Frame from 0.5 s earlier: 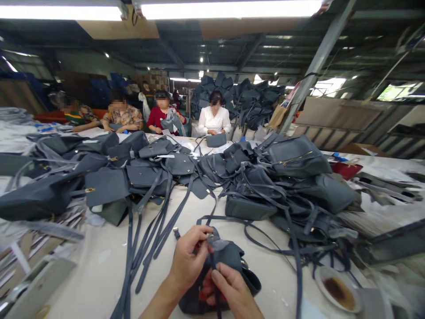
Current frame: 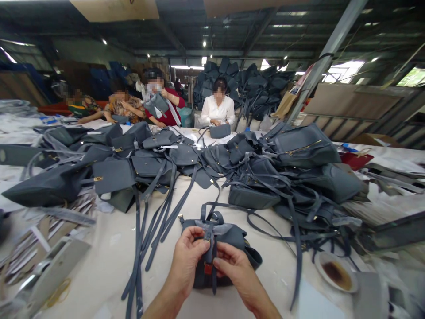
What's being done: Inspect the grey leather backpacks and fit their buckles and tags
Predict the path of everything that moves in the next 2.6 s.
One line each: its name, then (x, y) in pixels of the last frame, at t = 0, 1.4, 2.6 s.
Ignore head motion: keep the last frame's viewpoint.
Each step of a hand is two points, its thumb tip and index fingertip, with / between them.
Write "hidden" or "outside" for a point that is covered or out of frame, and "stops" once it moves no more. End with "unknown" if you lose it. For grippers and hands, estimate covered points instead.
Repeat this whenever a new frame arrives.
left hand: (210, 243)/(204, 234) (217, 263)/(215, 256) (208, 255)/(215, 265)
right hand: (211, 260)/(207, 244) (218, 257)/(222, 236) (216, 248)/(222, 249)

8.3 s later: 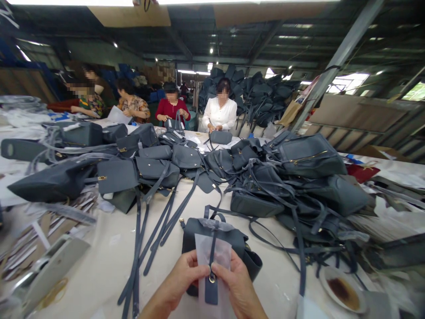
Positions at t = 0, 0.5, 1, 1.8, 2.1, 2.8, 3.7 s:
translucent white wrapping sheet: (213, 270) (206, 280) (218, 269) (232, 262) (231, 267) (211, 274) (208, 255)
left hand: (213, 267)/(212, 261) (207, 260)/(208, 266) (224, 246)/(221, 248) (225, 242)/(224, 245) (230, 260)/(229, 257) (215, 255)/(216, 256) (208, 245)/(208, 248)
right hand: (213, 266)/(213, 245) (212, 269)/(215, 241) (223, 288)/(223, 261) (231, 275)/(234, 270) (233, 284)/(235, 274) (219, 313)/(213, 290) (209, 242)/(211, 247)

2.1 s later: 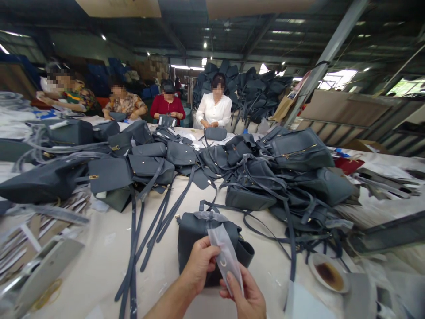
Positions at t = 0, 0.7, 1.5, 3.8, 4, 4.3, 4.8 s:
grey leather backpack: (211, 246) (210, 247) (210, 247) (221, 238) (214, 240) (210, 243) (208, 246)
translucent white wrapping sheet: (225, 258) (206, 266) (202, 248) (210, 248) (204, 252) (204, 256) (199, 258)
left hand: (223, 251)/(222, 249) (209, 248)/(211, 248) (202, 238)/(202, 242) (216, 229)/(210, 230) (213, 230)/(208, 234) (210, 235)/(210, 240) (204, 236)/(204, 241)
right hand: (227, 274)/(229, 264) (213, 302)/(207, 281) (202, 236)/(206, 240) (308, 306)/outside (236, 263)/(233, 274) (210, 235)/(211, 246) (206, 241)/(208, 246)

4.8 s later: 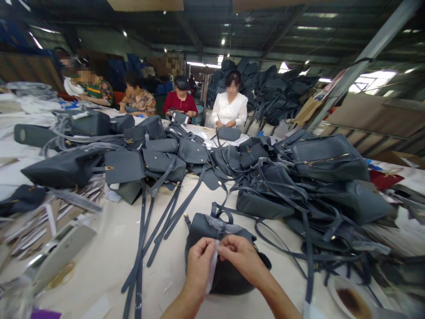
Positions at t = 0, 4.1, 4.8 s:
grey leather backpack: (222, 253) (164, 140) (164, 140)
grey leather backpack: (262, 204) (205, 267) (196, 256)
translucent white wrapping sheet: (212, 266) (162, 147) (162, 147)
left hand: (219, 243)/(217, 248) (196, 253)/(200, 235) unknown

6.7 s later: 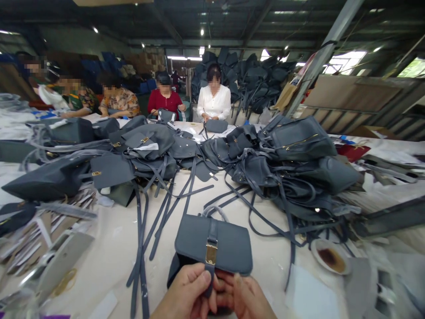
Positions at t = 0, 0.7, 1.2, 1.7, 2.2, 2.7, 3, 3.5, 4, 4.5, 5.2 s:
grey leather backpack: (212, 257) (213, 261) (212, 259) (213, 260) (212, 265) (210, 264) (209, 265) (207, 265) (206, 260) (206, 261) (202, 256)
left hand: (213, 267)/(216, 287) (198, 253)/(205, 258) (200, 255)/(209, 259) (204, 257)/(208, 265) (201, 265)/(204, 277) (198, 268)/(206, 270) (201, 271)/(204, 279) (197, 271)/(202, 281) (194, 269)/(199, 279) (195, 262)/(198, 273) (196, 262)/(199, 271)
right hand: (232, 265)/(213, 263) (226, 262)/(223, 249) (225, 258)/(222, 248) (226, 263)/(222, 259) (224, 269)/(222, 269) (224, 269)/(222, 265) (223, 272)/(223, 273) (220, 269)/(220, 273) (218, 261)/(217, 265) (216, 262)/(214, 265) (208, 259)/(209, 262)

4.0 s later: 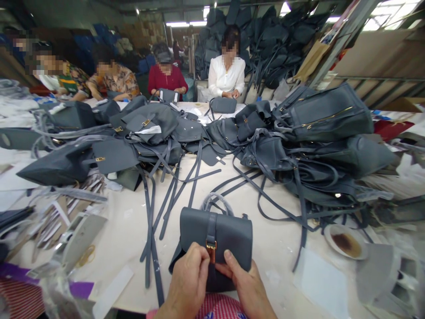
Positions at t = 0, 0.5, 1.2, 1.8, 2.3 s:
left hand: (202, 256)/(207, 266) (202, 249)/(206, 260) (203, 248)/(207, 258) (200, 251)/(208, 259) (113, 278)/(115, 261)
right hand: (227, 248)/(225, 249) (225, 249)/(222, 250) (216, 245)/(217, 246) (213, 248)/(214, 248) (226, 227)/(227, 212)

